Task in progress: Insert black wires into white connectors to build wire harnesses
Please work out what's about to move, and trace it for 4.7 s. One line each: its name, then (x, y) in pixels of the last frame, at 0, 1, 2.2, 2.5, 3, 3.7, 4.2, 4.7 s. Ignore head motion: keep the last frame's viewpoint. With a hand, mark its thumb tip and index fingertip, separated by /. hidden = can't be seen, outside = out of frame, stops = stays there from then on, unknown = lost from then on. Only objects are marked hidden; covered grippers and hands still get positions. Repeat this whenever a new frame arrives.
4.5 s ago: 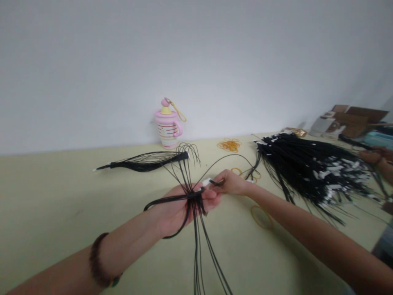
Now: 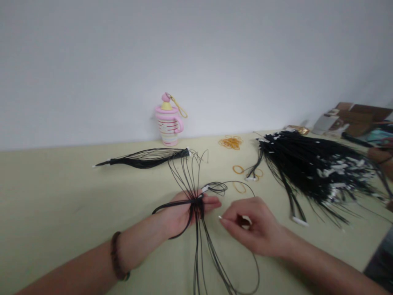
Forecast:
black wire harness with white connectors: (196, 203) (197, 203) (198, 206) (198, 206) (199, 207) (198, 208) (200, 209) (186, 185)
left hand: (206, 194)/(209, 194) (207, 194)/(209, 193) (207, 196)/(213, 201) (207, 195)/(214, 200) (208, 196)/(216, 202) (210, 198)/(219, 202) (211, 199)/(220, 208) (195, 176)/(198, 178)
right hand: (230, 218)/(230, 225) (223, 196)/(219, 199) (220, 200)/(221, 207) (220, 200)/(219, 206) (220, 203)/(221, 208) (219, 203)/(216, 206) (213, 208)/(214, 206) (223, 210)/(223, 209)

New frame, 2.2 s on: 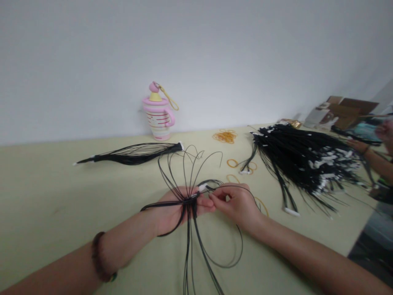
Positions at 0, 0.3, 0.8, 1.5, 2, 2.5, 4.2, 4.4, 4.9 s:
black wire harness with white connectors: (190, 202) (190, 202) (191, 203) (191, 204) (192, 205) (176, 180) (186, 197) stops
left hand: (200, 191)/(206, 196) (200, 191)/(206, 195) (201, 191)/(208, 197) (202, 193)/(212, 197) (204, 194)/(213, 204) (186, 172)/(189, 173) (195, 186)/(195, 186) (196, 189)/(194, 188) (198, 198)/(195, 195)
right hand: (214, 195)/(214, 202) (213, 195)/(212, 201) (214, 198)/(214, 203) (212, 198)/(209, 201) (206, 203)/(207, 201) (216, 205)/(216, 204) (193, 198)/(186, 198) (194, 199)/(187, 202) (197, 203)/(196, 207)

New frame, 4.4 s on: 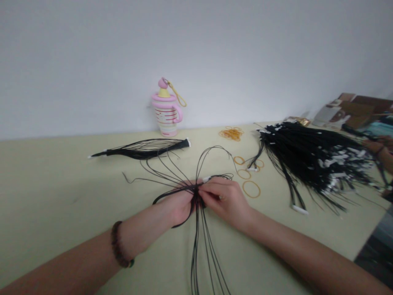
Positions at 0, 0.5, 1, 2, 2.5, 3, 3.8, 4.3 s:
black wire harness with white connectors: (196, 191) (197, 193) (200, 198) (199, 191) (198, 192) (199, 192) (201, 197) (196, 186)
left hand: (205, 184)/(203, 183) (208, 193)/(205, 189) (212, 183)/(211, 193) (205, 176)/(205, 182) (204, 175)/(204, 183) (205, 176)/(205, 183) (209, 180)/(211, 190) (200, 173)/(203, 177)
right hand: (204, 193)/(197, 196) (206, 197)/(206, 201) (208, 202)/(208, 203) (252, 161)/(252, 165) (218, 188)/(221, 194) (217, 190)/(220, 197) (213, 187)/(211, 192) (216, 188)/(215, 187)

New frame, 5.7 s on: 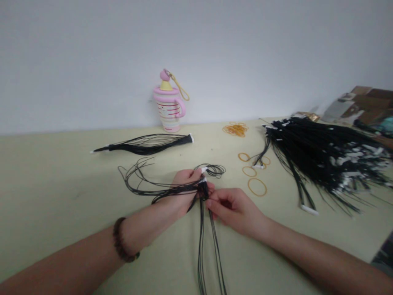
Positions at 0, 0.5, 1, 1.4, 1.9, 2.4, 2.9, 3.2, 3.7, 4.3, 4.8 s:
black wire harness with white connectors: (202, 188) (200, 187) (200, 186) (199, 187) (198, 186) (199, 187) (201, 191) (204, 196) (197, 181) (205, 200) (202, 195)
right hand: (208, 204)/(216, 218) (213, 206)/(213, 204) (295, 128)/(281, 131) (243, 159)/(241, 155) (220, 193)/(220, 204) (219, 190)/(220, 201) (220, 184)/(222, 191) (218, 186)/(216, 191) (220, 186)/(216, 185) (233, 165)/(229, 159) (208, 198)/(204, 199)

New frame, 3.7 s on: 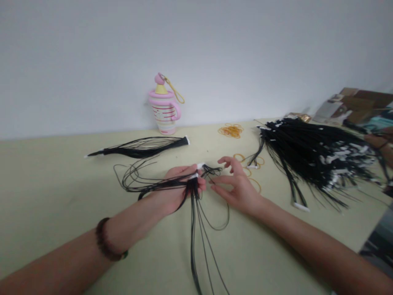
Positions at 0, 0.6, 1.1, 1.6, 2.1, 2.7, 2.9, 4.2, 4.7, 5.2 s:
black wire harness with white connectors: (192, 183) (200, 201) (197, 197) (197, 196) (197, 196) (198, 194) (198, 193) (199, 195) (199, 195) (200, 199)
left hand: (201, 168)/(203, 173) (211, 179)/(209, 188) (209, 176)/(205, 186) (207, 173)/(205, 187) (208, 176)/(206, 186) (206, 174)/(207, 182) (206, 174)/(206, 182) (205, 174)/(206, 182) (207, 174)/(207, 183) (210, 178)/(210, 187)
right hand: (215, 187)/(211, 186) (227, 166)/(223, 160) (202, 198)/(199, 200) (213, 200)/(208, 207) (203, 199)/(200, 200) (271, 141)/(273, 148) (305, 128)/(305, 127) (214, 183)/(218, 190) (214, 183)/(218, 190) (214, 186)/(212, 189)

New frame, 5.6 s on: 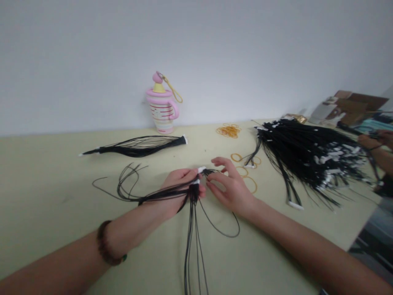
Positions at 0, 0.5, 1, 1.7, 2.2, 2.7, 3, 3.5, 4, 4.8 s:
black wire harness with white connectors: (193, 189) (185, 184) (193, 193) (191, 186) (192, 187) (190, 185) (192, 189) (193, 191) stops
left hand: (200, 169)/(202, 177) (203, 163)/(207, 173) (202, 171)/(202, 179) (195, 167)/(196, 174) (194, 169)/(195, 173) (197, 168)/(198, 173) (200, 170)/(201, 176) (201, 170)/(202, 178) stops
right hand: (213, 183)/(209, 182) (216, 186)/(215, 188) (217, 174)/(218, 172) (207, 197)/(201, 193) (272, 132)/(269, 133) (213, 187)/(212, 197) (214, 188)/(218, 198) (213, 189)/(218, 197) (212, 189)/(218, 197) (212, 183)/(214, 192)

